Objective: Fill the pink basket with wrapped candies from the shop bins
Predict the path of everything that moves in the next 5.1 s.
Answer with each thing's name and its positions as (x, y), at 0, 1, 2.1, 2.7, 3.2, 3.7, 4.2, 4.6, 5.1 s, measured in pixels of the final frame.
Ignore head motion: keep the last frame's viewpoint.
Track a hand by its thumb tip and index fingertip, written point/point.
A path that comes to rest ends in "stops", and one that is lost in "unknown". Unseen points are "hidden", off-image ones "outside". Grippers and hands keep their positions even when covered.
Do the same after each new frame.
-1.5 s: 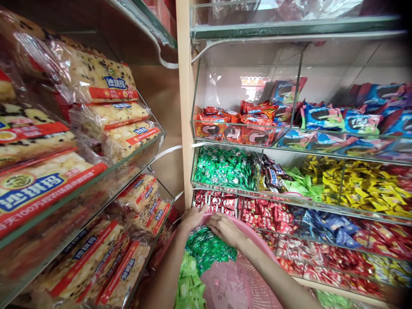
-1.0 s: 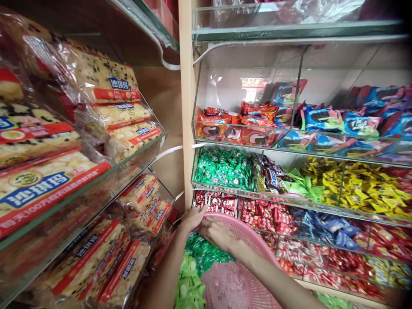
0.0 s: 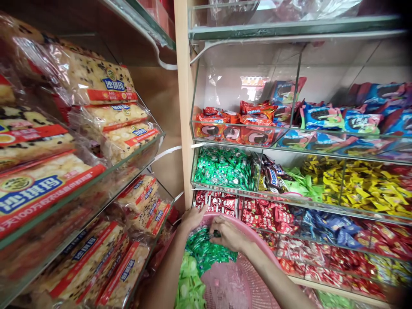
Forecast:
pink plastic basket: (222, 270) (223, 270) (223, 270) (223, 270) (224, 265) (226, 261) stops
right hand: (210, 240)/(211, 235) (208, 232)/(210, 238) (205, 248)/(205, 240) (204, 246)/(205, 245) (213, 198)/(212, 199) (225, 172)/(234, 165) (238, 170)/(233, 168) (224, 172)/(215, 166) (225, 173)/(216, 169)

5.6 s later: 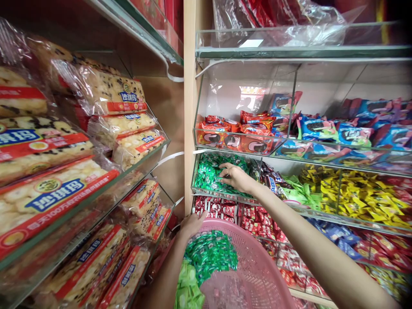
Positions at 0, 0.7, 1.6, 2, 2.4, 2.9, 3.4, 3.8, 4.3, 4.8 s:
right hand: (221, 180)/(220, 179) (222, 181)/(218, 176) (230, 233)/(228, 231) (216, 231)/(215, 230) (210, 234)/(207, 231) (209, 238)/(208, 231) (210, 233)/(210, 232) (210, 237)/(211, 231) (209, 233)/(209, 230) (210, 229)/(209, 229)

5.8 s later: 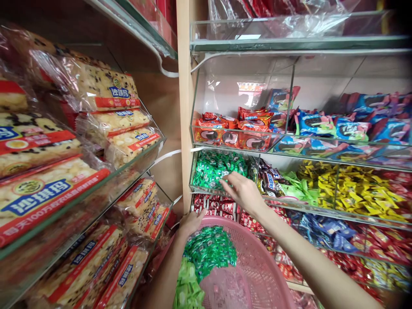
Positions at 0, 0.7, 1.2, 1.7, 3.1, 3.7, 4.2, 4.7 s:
right hand: (223, 182)/(224, 182) (235, 171)/(234, 170) (230, 172)/(227, 166) (216, 180)/(215, 167) (216, 182)/(213, 174) (218, 182)/(212, 178) (220, 168)/(215, 164) (214, 226)/(209, 223)

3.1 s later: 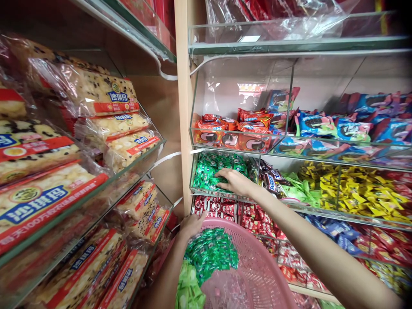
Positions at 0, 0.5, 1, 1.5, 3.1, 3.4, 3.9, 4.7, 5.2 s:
right hand: (217, 184)/(214, 176) (218, 184)/(213, 180) (220, 170)/(215, 166) (215, 229)/(209, 226) (207, 242)/(207, 232) (207, 233)/(209, 229) (211, 224)/(213, 227) (207, 238)/(207, 235) (199, 231)/(199, 234)

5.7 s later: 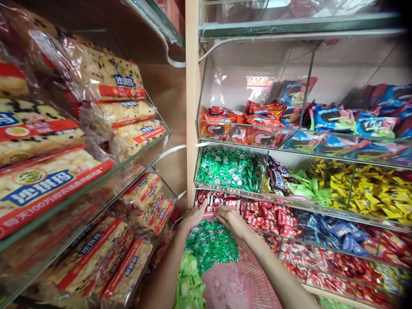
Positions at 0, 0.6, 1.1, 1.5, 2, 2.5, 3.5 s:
right hand: (216, 215)/(215, 220) (209, 228)/(208, 226) (209, 222)/(209, 225) (213, 229)/(214, 232) (206, 222)/(203, 223) (203, 230)/(201, 226) (204, 236)/(206, 231)

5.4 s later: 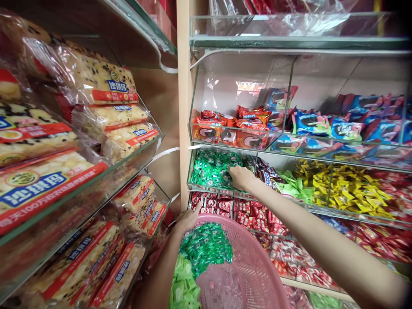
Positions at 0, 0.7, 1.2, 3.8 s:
pink plastic basket: (220, 269) (220, 261) (225, 255) outside
left hand: (201, 202)/(197, 216) (200, 204)/(196, 216) (203, 202)/(199, 220) outside/(398, 270)

